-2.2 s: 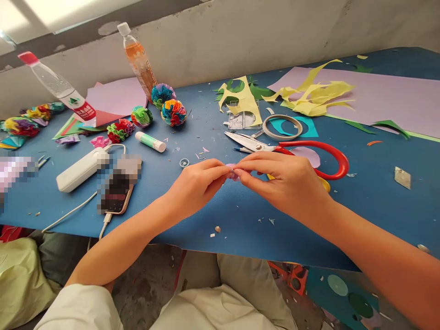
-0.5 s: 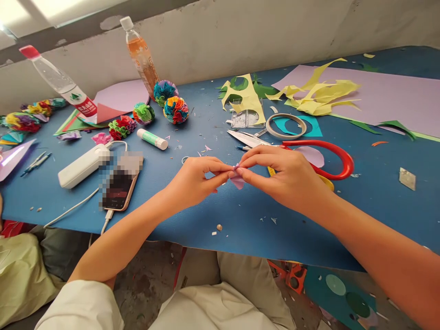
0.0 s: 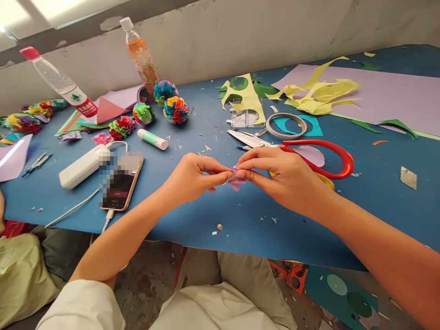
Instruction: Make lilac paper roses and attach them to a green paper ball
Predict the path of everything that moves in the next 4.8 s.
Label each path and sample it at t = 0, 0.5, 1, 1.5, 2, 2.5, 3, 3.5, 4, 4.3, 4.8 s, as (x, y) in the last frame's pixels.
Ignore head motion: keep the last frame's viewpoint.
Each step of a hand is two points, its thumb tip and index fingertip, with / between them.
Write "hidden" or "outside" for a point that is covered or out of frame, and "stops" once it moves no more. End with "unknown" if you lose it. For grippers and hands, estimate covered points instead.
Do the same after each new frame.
lilac paper rose: (236, 179) (235, 184) (236, 191) (237, 164) (244, 171) (241, 179) (249, 159) (244, 165) (244, 165) (244, 164) (239, 173)
left hand: (235, 173)/(235, 177) (239, 182)/(234, 181) (243, 194)/(231, 192) (237, 166)/(228, 165) (237, 169)/(238, 165) (234, 172)/(233, 173) (244, 188)/(233, 171) (235, 171)/(235, 165) (235, 176)/(240, 171) (235, 176)/(243, 172) (237, 175)/(243, 167)
right hand: (239, 169)/(234, 176) (236, 174)/(233, 181) (234, 180)/(236, 191) (237, 177)/(228, 153) (241, 178)/(244, 170) (240, 209)/(241, 175) (254, 161)/(251, 156) (251, 171)/(246, 163) (247, 174)/(244, 163) (245, 172)/(244, 162) (238, 173)/(242, 167)

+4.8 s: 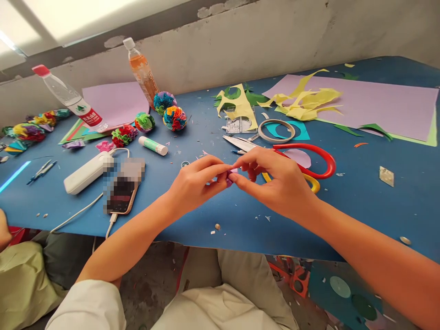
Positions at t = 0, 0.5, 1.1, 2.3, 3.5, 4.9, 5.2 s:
lilac paper rose: (232, 175) (230, 175) (231, 177) (229, 177) (229, 176) (245, 159) (238, 172)
left hand: (230, 176)/(235, 170) (228, 175)/(231, 172) (225, 176)/(231, 177) (231, 169)/(222, 169) (229, 179)/(227, 182) (206, 257)/(247, 259) (184, 169)/(197, 172)
right hand: (231, 175)/(234, 170) (235, 172)/(233, 175) (235, 175)/(230, 174) (238, 183)/(229, 182) (233, 172)/(230, 178) (250, 150)/(236, 136) (245, 173)/(237, 134)

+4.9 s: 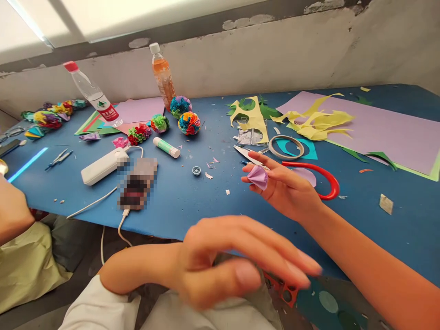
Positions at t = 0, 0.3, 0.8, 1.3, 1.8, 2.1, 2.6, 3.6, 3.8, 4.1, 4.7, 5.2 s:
lilac paper rose: (258, 177) (251, 188) (255, 170) (253, 170) (258, 168) (258, 175) (243, 189) (253, 181) (247, 184) stops
green multicolored paper flower ball: (159, 124) (159, 124) (161, 123) (163, 121) (191, 128) (234, 166) (234, 179) (237, 190) (238, 189) (242, 187) stops
left hand: (225, 263)/(257, 268) (204, 181)/(215, 185) (172, 116)/(176, 121) (172, 128)/(162, 117) (197, 145)/(190, 114) (235, 161)/(234, 151) (228, 170)/(231, 164) (232, 180)/(240, 181) (230, 182)/(240, 183) (230, 185)/(233, 187) (239, 192)/(238, 186) (243, 195)/(243, 182)
right hand: (264, 170)/(251, 154) (257, 190)/(253, 152) (260, 172)/(254, 152) (259, 168)/(249, 162) (263, 162)/(255, 159) (267, 169)/(261, 149) (247, 185)/(248, 172) (263, 178)/(262, 179) (260, 182)/(254, 184) (264, 180)/(256, 181) (262, 181)/(254, 183) (258, 179)/(251, 181)

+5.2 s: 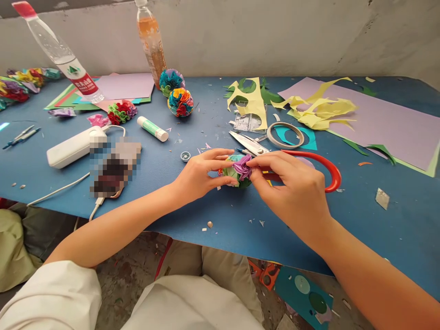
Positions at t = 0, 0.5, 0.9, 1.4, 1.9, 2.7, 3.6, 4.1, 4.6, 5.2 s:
lilac paper rose: (242, 168) (238, 170) (234, 171) (237, 168) (234, 171) (232, 170) (237, 174) (233, 177) (230, 180) (220, 168)
green multicolored paper flower ball: (235, 171) (234, 170) (234, 168) (236, 168) (236, 170) (234, 170) (236, 170) (231, 164) (229, 169) (224, 169)
left hand: (236, 183)/(238, 169) (238, 182)/(237, 166) (240, 181)/(236, 165) (234, 179)/(239, 152) (231, 172)/(240, 153) (226, 170)/(219, 174) (228, 171)/(233, 157) (236, 166)/(228, 150) (232, 167)/(229, 155) (234, 179)/(223, 164)
right hand: (256, 165)/(248, 166) (248, 169)/(238, 168) (244, 171)/(236, 171) (247, 167)/(238, 165) (244, 170)/(235, 167) (243, 171)/(237, 162) (246, 159)/(239, 149) (238, 166)/(240, 144) (240, 162)/(235, 151) (231, 171)/(231, 161)

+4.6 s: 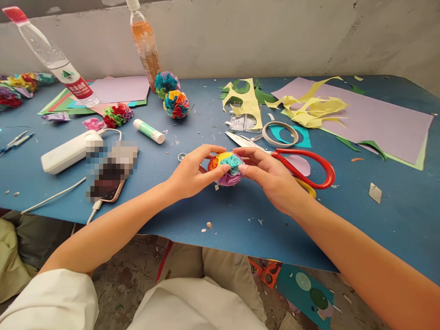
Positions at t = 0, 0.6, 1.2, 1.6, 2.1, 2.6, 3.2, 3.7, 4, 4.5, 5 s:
lilac paper rose: (228, 180) (217, 168) (217, 169) (221, 157) (224, 154) (227, 154) (227, 152) (227, 153) (229, 153) stops
green multicolored paper flower ball: (226, 169) (222, 169) (224, 164) (225, 163) (228, 161) stops
left hand: (229, 167)/(226, 155) (231, 179)/(220, 164) (220, 158)/(225, 155) (221, 157)/(221, 151) (221, 161)/(213, 164) (220, 164)/(220, 162) (219, 164)/(225, 162) (221, 163)/(226, 161) (221, 164)/(225, 163) (219, 165)/(227, 170) (221, 166)/(230, 169)
right hand: (236, 161)/(231, 151) (228, 170)/(228, 161) (230, 175)/(234, 143) (233, 177)/(220, 175) (238, 177)/(222, 177) (232, 177)/(219, 170) (229, 172)/(228, 155) (231, 172)/(223, 167) (231, 173)/(225, 164) (235, 167)/(233, 167) (236, 165)/(241, 166)

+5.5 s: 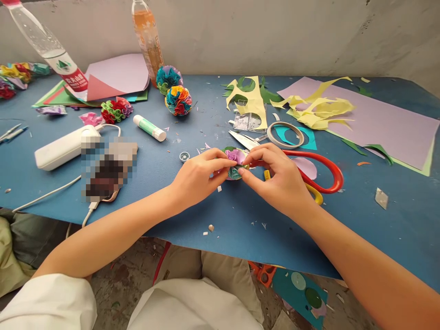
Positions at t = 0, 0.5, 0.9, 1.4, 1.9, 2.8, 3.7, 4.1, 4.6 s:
left hand: (228, 167)/(237, 165) (231, 170)/(237, 167) (228, 169)/(234, 172) (226, 166)/(231, 168) (226, 163)/(229, 165) (223, 165)/(229, 167) (221, 160)/(230, 150) (229, 176)/(235, 151) (235, 171)/(232, 158)
right hand: (240, 168)/(244, 165) (240, 166)/(240, 163) (241, 171)/(234, 165) (243, 166)/(239, 161) (243, 167)/(243, 162) (233, 175)/(241, 166) (247, 169)/(237, 157) (255, 162)/(240, 152) (245, 165)/(235, 156)

